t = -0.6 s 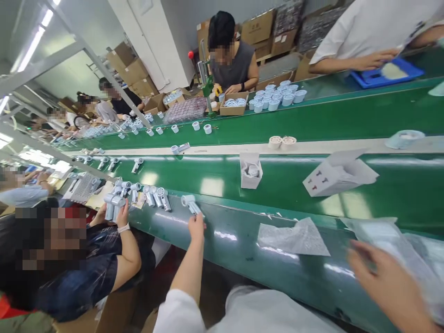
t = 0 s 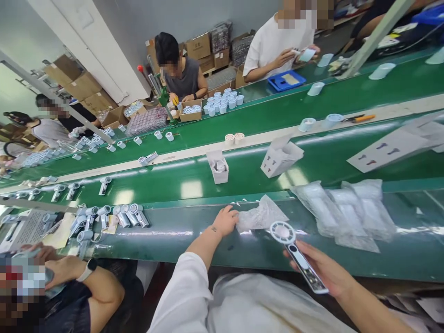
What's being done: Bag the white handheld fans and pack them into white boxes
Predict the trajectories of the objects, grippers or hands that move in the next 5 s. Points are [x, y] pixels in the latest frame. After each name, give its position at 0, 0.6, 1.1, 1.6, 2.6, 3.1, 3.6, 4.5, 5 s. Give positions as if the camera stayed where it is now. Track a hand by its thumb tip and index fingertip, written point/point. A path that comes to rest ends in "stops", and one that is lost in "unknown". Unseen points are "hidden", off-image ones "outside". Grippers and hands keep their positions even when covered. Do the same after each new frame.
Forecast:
white handheld fan: [297, 254] [332, 286] [382, 301] [367, 302] [384, 323] [345, 314] [324, 301] [340, 297] [338, 287]
translucent white bag: [260, 216] [283, 233] [278, 232] [281, 213] [269, 238] [283, 262] [269, 244] [259, 242] [266, 235]
left hand: [235, 222]/[242, 223] [281, 240]/[277, 240] [300, 242]/[290, 243] [321, 259]/[316, 263] [293, 253]/[293, 258] [297, 261]/[295, 263] [261, 269]/[261, 263] [292, 269]/[293, 272] [297, 277]/[301, 274]
right hand: [293, 244]/[290, 240] [312, 273]/[280, 242] [359, 284]/[297, 248] [319, 265]/[303, 245] [339, 287]/[296, 248] [321, 286]/[294, 261] [302, 276]/[288, 256] [303, 272]/[295, 256] [301, 258]/[302, 255]

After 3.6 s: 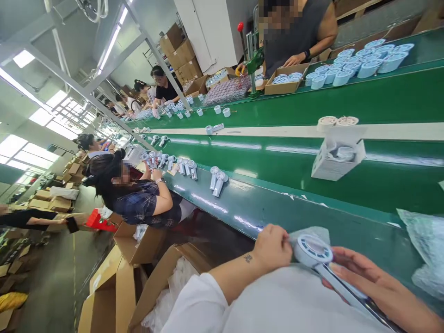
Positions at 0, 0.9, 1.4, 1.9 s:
white handheld fan: [334, 276] [350, 280] [363, 284] [331, 268]
translucent white bag: [309, 238] [298, 228] [312, 228] [309, 235]
left hand: [283, 244]/[286, 241] [319, 255]/[319, 260] [323, 268]/[331, 269] [305, 253]/[315, 255]
right hand: [328, 264]/[325, 251] [331, 261]/[334, 252] [341, 257]/[346, 258] [329, 254]/[339, 261]

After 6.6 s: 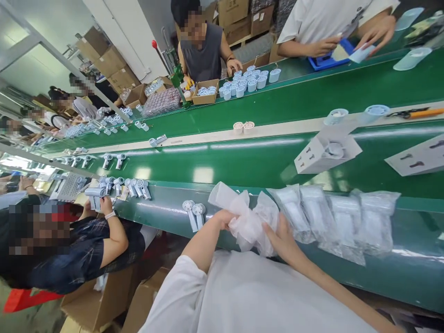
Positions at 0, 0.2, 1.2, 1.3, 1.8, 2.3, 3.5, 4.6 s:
white handheld fan: [199, 215] [199, 215] [239, 206] [252, 205] [274, 211] [251, 229] [272, 242] [258, 224]
translucent white bag: hidden hidden hidden hidden [244, 207] [243, 193] [247, 209] [255, 206]
left hand: [246, 221]/[242, 219] [246, 221]/[242, 216] [239, 220]/[234, 218] [237, 202]/[234, 208] [236, 189]/[234, 196] [235, 219]/[239, 192] [251, 237]/[258, 238] [243, 228]/[245, 230]
right hand: [263, 221]/[279, 212] [242, 223]/[246, 209] [238, 203]/[234, 203] [246, 201]/[246, 201] [272, 204]/[268, 208] [246, 223]/[238, 204] [265, 225]/[274, 221] [264, 216]/[265, 226]

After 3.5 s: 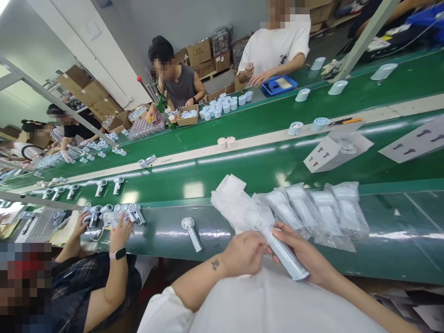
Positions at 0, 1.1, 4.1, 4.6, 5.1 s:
white handheld fan: [279, 246] [264, 231] hidden hidden hidden
white handheld fan: [191, 233] [191, 233] hidden hidden [252, 239]
left hand: [258, 246]/[265, 245] [248, 238]/[251, 240] unknown
right hand: [268, 230]/[274, 225] [266, 221]/[268, 231] unknown

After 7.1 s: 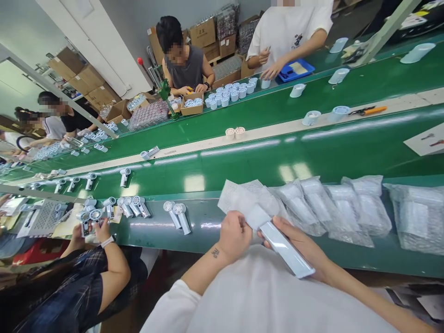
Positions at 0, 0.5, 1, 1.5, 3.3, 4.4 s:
white handheld fan: [279, 240] [275, 249] [276, 255] [256, 251] hidden [401, 208]
translucent white bag: [255, 215] [259, 219] [263, 220] [263, 230] hidden [401, 209]
white handheld fan: [182, 217] [182, 217] [182, 217] [182, 217] [182, 214] [315, 217]
left hand: [242, 226]/[246, 222] [255, 223]/[259, 218] [260, 224]/[264, 225] [256, 240]/[261, 243] [190, 222]/[187, 226] [254, 201]/[257, 203]
right hand: [270, 215]/[272, 223] [269, 219]/[274, 220] [282, 236]/[291, 247] [283, 242]/[295, 256] [324, 206]/[320, 205] [318, 211]/[300, 208]

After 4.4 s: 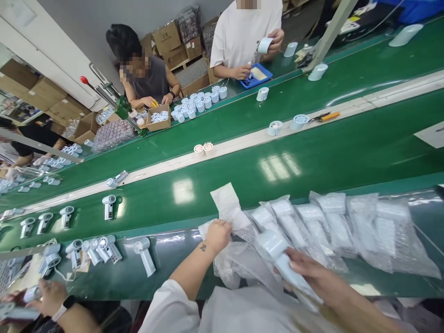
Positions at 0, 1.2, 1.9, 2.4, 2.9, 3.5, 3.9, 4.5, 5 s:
white handheld fan: [286, 264] outside outside [377, 313] [356, 233] [348, 220] stops
translucent white bag: [210, 228] [250, 276] outside [363, 301] [350, 231] stops
white handheld fan: hidden [151, 277] [151, 277] [152, 265] [155, 257] [281, 282] [264, 284] outside outside
translucent white bag: hidden hidden [216, 266] [216, 266] [216, 266] [220, 258] [212, 265] [219, 269] [216, 268]
left hand: [230, 232]/[232, 235] [270, 312]/[273, 311] outside [166, 256]/[166, 252] [162, 259]/[160, 260] [212, 228]/[211, 234] [223, 266]/[211, 266] [224, 266]/[215, 266] [231, 280]/[235, 275]
right hand: [287, 262]/[271, 249] [271, 296]/[280, 282] [382, 312]/[357, 318] unknown

